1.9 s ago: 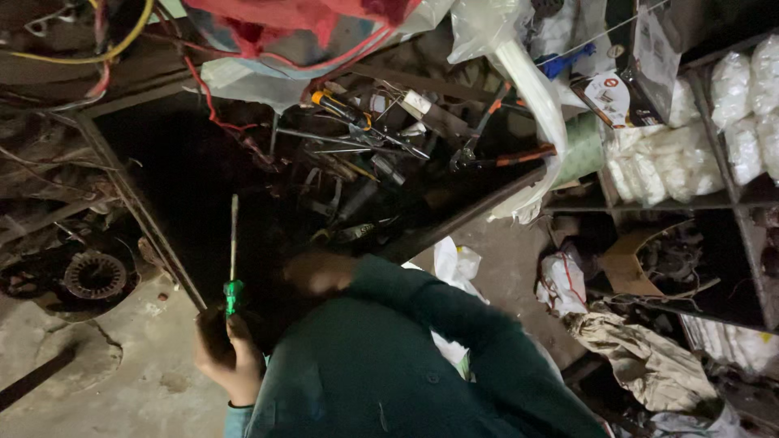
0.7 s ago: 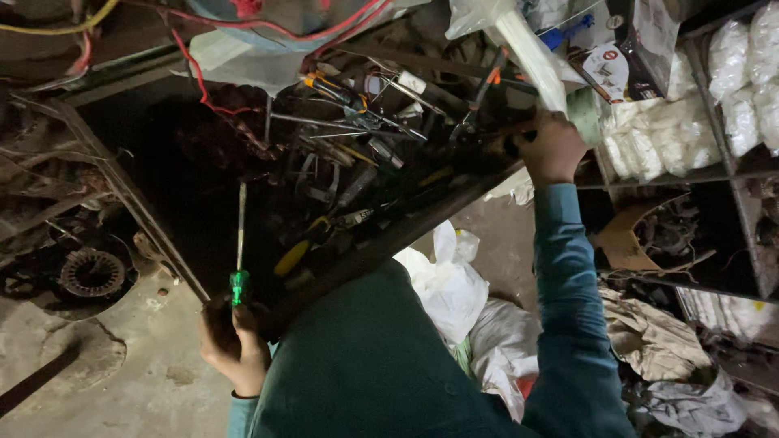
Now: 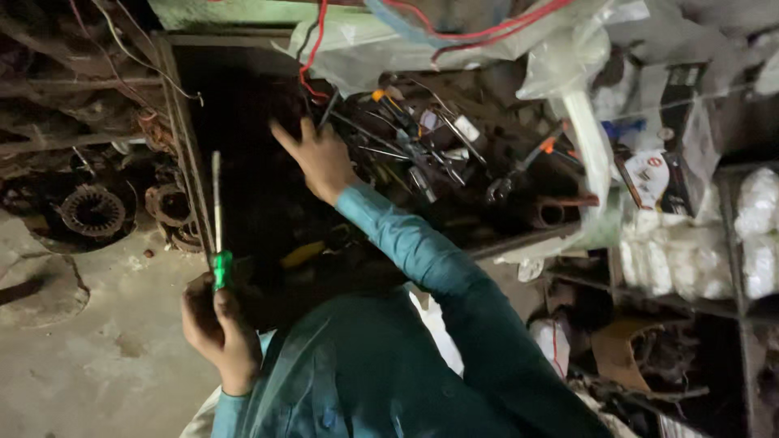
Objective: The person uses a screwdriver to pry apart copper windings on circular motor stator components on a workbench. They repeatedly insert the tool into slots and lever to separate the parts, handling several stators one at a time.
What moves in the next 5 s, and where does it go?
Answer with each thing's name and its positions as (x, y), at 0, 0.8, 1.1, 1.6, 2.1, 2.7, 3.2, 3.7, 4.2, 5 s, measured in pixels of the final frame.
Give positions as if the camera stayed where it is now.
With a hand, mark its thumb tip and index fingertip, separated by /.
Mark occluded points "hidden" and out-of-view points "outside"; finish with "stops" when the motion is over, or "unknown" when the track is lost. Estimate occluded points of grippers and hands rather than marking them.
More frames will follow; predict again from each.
green-handled screwdriver: (220, 246) (178, 265) (170, 271) (171, 277) (169, 275) (168, 272) (156, 278) (159, 268) (178, 255) (174, 245)
left hand: (217, 289)/(212, 277) (190, 315)/(194, 295) (186, 315)/(193, 295) (184, 319)/(194, 303) (181, 316)/(192, 301) (177, 317)/(189, 300) (180, 315)/(187, 304) (178, 306)/(190, 293) (186, 292)/(190, 277) (181, 288)/(187, 272)
right hand: (314, 153)/(270, 116) (477, 235)/(455, 209) (468, 231)/(443, 211) (486, 233)/(466, 226) (483, 237)/(473, 230) (465, 221)/(468, 221) (469, 227)/(465, 223) (340, 194)/(348, 161) (278, 159)/(302, 115) (360, 187)/(356, 175)

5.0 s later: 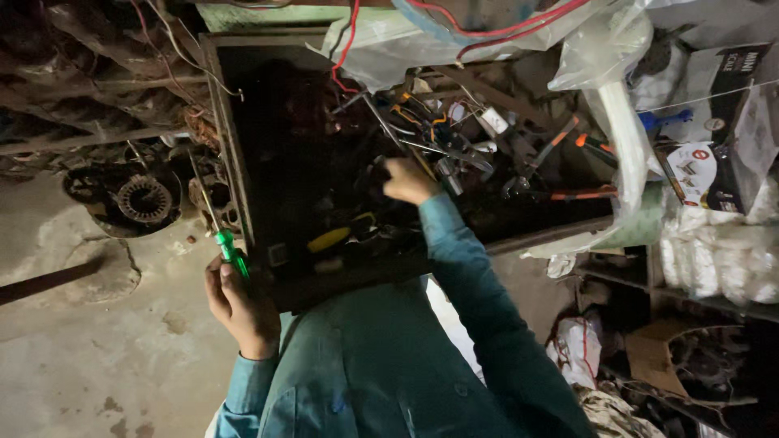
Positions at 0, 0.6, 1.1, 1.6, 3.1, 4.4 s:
green-handled screwdriver: (219, 229) (220, 225) (225, 223) (219, 220) outside outside
teal-handled pliers: hidden hidden hidden (395, 176) outside outside
left hand: (225, 268)/(230, 254) (229, 266)/(236, 256) (234, 262)/(239, 252) (230, 257)/(239, 251) outside outside
right hand: (387, 178)/(383, 166) (363, 161)/(365, 161) (372, 170)/(374, 167) (374, 149)/(366, 164) outside outside

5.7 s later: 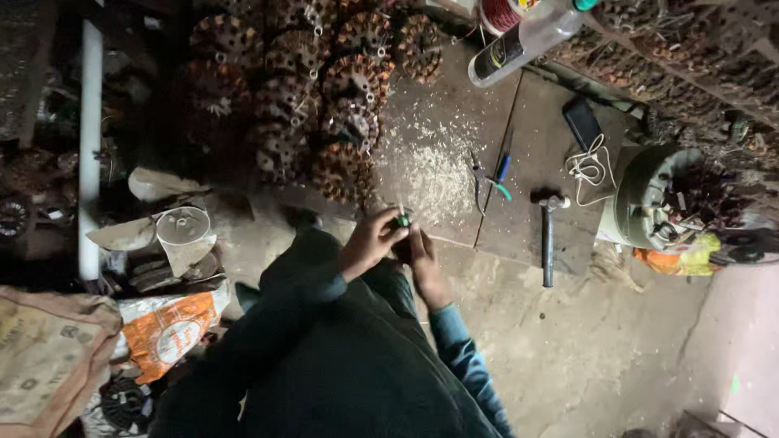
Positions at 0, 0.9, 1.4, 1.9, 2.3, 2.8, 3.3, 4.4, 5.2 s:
green-handled screwdriver: (403, 219) (481, 241) (515, 227) (509, 207) (499, 206) (500, 216) (481, 196) (489, 206) (485, 217)
left hand: (406, 232)/(405, 214) (396, 191)/(399, 159) (438, 186)/(458, 175) (441, 205)/(461, 178) (441, 203)/(464, 173) (439, 205)/(466, 170) (444, 204)/(470, 167) (439, 201)/(466, 161) (440, 199)/(466, 166)
right hand: (419, 232)/(406, 232) (488, 250)/(482, 251) (522, 238)/(525, 241) (513, 213)/(518, 224) (505, 218)/(506, 225) (502, 231)/(501, 224) (486, 213)/(483, 208) (495, 217)/(492, 204) (474, 245)/(485, 223)

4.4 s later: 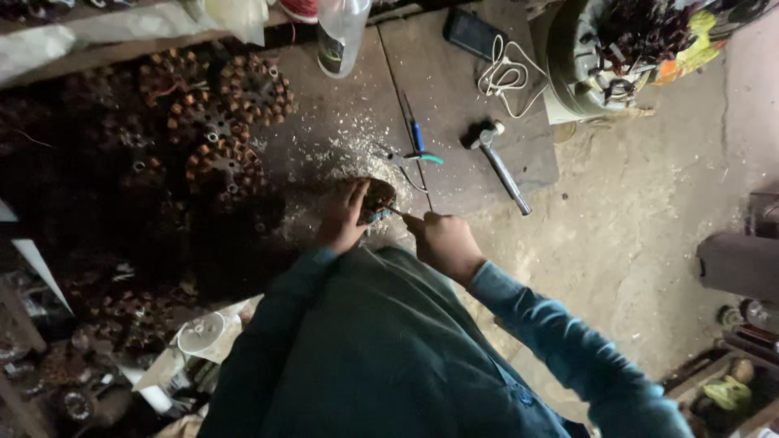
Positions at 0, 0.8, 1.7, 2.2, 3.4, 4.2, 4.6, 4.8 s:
green-handled screwdriver: (404, 217) (409, 225) (398, 215) (399, 231) (391, 226) (418, 211) stops
copper-wound stator with blue connector: (375, 200) (379, 197) (383, 194) (379, 199) (382, 189) (387, 196) stops
left hand: (370, 224)/(366, 179) (371, 219)/(371, 179) (387, 212)/(373, 175) (372, 221)/(363, 183) (371, 221)/(360, 185) (377, 214)/(374, 177) stops
right hand: (415, 224)/(407, 213) (417, 255)/(412, 232) (414, 236)/(404, 214) (406, 256)/(402, 236) (402, 260)/(398, 241) (427, 219)/(425, 212) (423, 217)/(424, 211) (416, 218)/(413, 211)

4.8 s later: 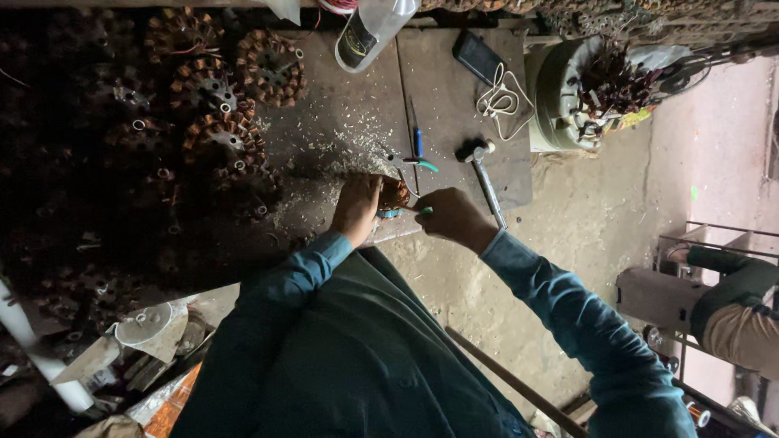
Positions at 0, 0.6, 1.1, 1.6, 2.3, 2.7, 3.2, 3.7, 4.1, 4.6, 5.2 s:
green-handled screwdriver: (416, 211) (416, 216) (404, 227) (403, 230) (425, 223) (417, 234) (417, 203) (403, 223) (403, 222) (421, 214) (410, 229)
left hand: (375, 210)/(379, 177) (377, 219)/(376, 176) (375, 216)/(375, 176) (377, 212)/(375, 176) (375, 198)/(388, 185) (358, 218)/(361, 194) (373, 214)/(383, 182) (357, 220)/(370, 187) (358, 222)/(371, 190) (378, 219)/(385, 188) (374, 217)/(387, 183)
right hand: (415, 219)/(412, 212) (422, 224)/(421, 218) (411, 242)/(406, 229) (407, 255)/(405, 232) (423, 242)/(423, 232) (424, 253)/(424, 241) (427, 211)/(424, 202) (407, 243)/(407, 233) (405, 240)/(405, 229) (426, 222)/(426, 216) (407, 246)/(411, 236)

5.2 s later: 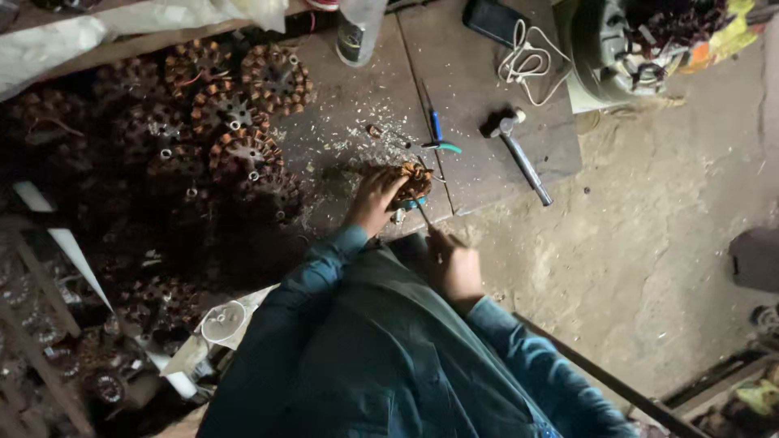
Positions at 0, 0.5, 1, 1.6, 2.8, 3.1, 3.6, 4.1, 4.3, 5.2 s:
left hand: (396, 211)/(403, 176) (397, 211)/(405, 178) (393, 212)/(395, 171) (393, 214)/(394, 171) (388, 213)/(386, 184) (384, 207)/(389, 178) (391, 192)/(396, 179) (388, 216)/(397, 180) (387, 211)/(395, 177) (375, 209)/(376, 173)
right hand: (425, 238)/(428, 227) (437, 234)/(437, 226) (427, 226)/(421, 214) (431, 224)/(432, 219) (432, 236)/(430, 228) (429, 215)/(430, 211) (427, 223)/(426, 210) (411, 230)/(407, 211) (408, 244)/(409, 224) (435, 263)/(433, 244)

